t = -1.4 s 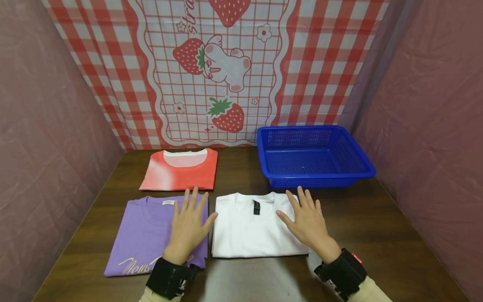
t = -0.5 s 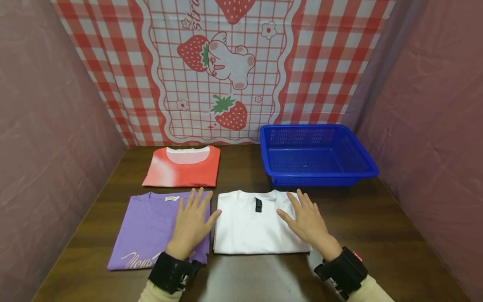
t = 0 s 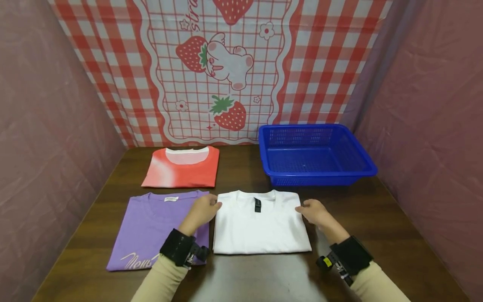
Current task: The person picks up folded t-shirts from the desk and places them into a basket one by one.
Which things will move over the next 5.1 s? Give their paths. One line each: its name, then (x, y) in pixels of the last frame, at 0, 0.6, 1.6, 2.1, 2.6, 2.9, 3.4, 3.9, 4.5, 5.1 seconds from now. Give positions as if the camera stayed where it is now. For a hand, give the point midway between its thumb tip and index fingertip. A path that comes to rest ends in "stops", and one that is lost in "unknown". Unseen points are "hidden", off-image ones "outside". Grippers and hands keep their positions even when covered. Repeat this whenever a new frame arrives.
white folded t-shirt: (260, 222) (261, 222) (267, 222) (267, 222) (272, 224) (275, 222) (280, 216) (287, 206) (295, 192) (308, 179)
left hand: (225, 201) (227, 207) (232, 214) (232, 219) (237, 215) (238, 214) (242, 208) (247, 197) (257, 183) (270, 171)
right hand: (304, 204) (303, 210) (306, 211) (307, 218) (313, 217) (316, 215) (321, 208) (328, 197) (336, 184) (348, 170)

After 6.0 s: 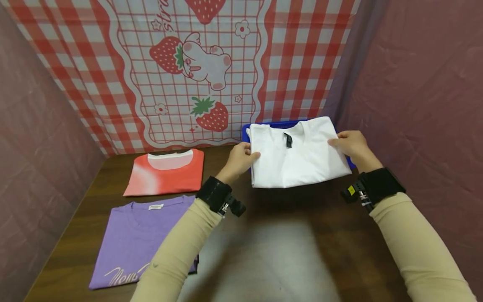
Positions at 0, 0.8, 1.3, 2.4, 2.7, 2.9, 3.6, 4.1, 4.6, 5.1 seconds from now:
white folded t-shirt: (296, 154) (298, 135) (296, 138) (296, 151) (295, 151) (294, 152) (292, 156) stops
left hand: (261, 151) (265, 131) (269, 134) (272, 148) (272, 151) (272, 151) (274, 156) (273, 160) stops
right hand: (335, 140) (334, 121) (330, 125) (326, 142) (324, 144) (322, 146) (319, 148) (320, 151) (320, 151) (316, 149)

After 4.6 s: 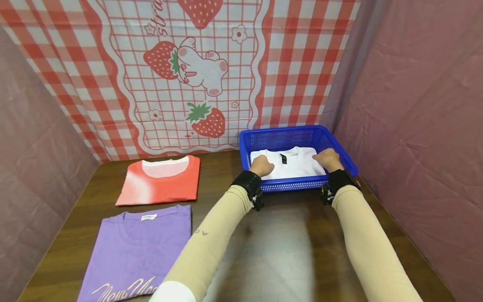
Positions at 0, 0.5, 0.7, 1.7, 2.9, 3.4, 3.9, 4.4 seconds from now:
left hand: (274, 166) (275, 165) (276, 165) (272, 161) (203, 182) (152, 203) (125, 219) (112, 231)
right hand: (319, 157) (315, 156) (316, 155) (290, 157) (234, 177) (210, 193) (199, 205) (193, 222)

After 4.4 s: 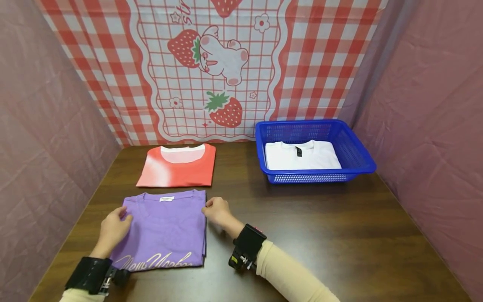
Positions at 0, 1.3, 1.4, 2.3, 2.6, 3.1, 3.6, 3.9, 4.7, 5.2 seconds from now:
purple folded t-shirt: (159, 230) (161, 229) (160, 229) (183, 233) (187, 234) (196, 234) (237, 235) (252, 236) stops
left hand: (134, 211) (130, 222) (131, 222) (150, 223) (154, 227) (163, 227) (204, 229) (217, 230) (221, 233) (222, 231)
right hand: (209, 208) (204, 220) (203, 219) (228, 223) (233, 224) (243, 222) (279, 223) (295, 227) (291, 234) (294, 231)

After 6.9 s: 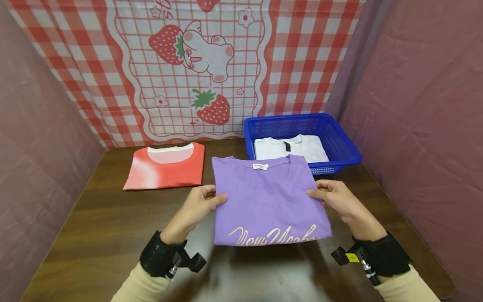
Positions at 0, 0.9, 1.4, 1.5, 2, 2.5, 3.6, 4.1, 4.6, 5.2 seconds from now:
purple folded t-shirt: (268, 200) (288, 173) (298, 158) (299, 155) (300, 142) (298, 136) (294, 142) (293, 144) (292, 148) (291, 151)
left hand: (232, 193) (254, 165) (265, 149) (266, 145) (271, 135) (270, 132) (272, 142) (273, 143) unknown
right hand: (309, 192) (328, 164) (335, 148) (336, 145) (337, 132) (333, 126) (329, 135) (325, 137) (325, 139) (331, 149)

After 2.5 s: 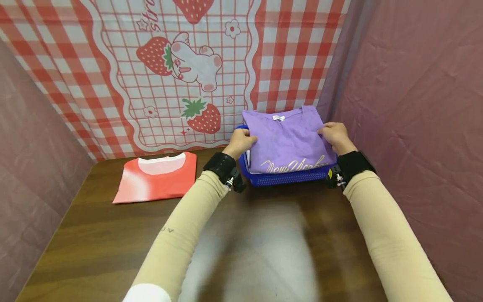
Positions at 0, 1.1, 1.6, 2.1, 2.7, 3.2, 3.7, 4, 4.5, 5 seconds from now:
purple folded t-shirt: (288, 142) (284, 147) (284, 150) (283, 153) stops
left hand: (260, 139) (262, 149) (264, 149) unknown
right hand: (322, 131) (319, 140) (314, 142) (315, 144) (321, 154) (304, 157) (302, 167) stops

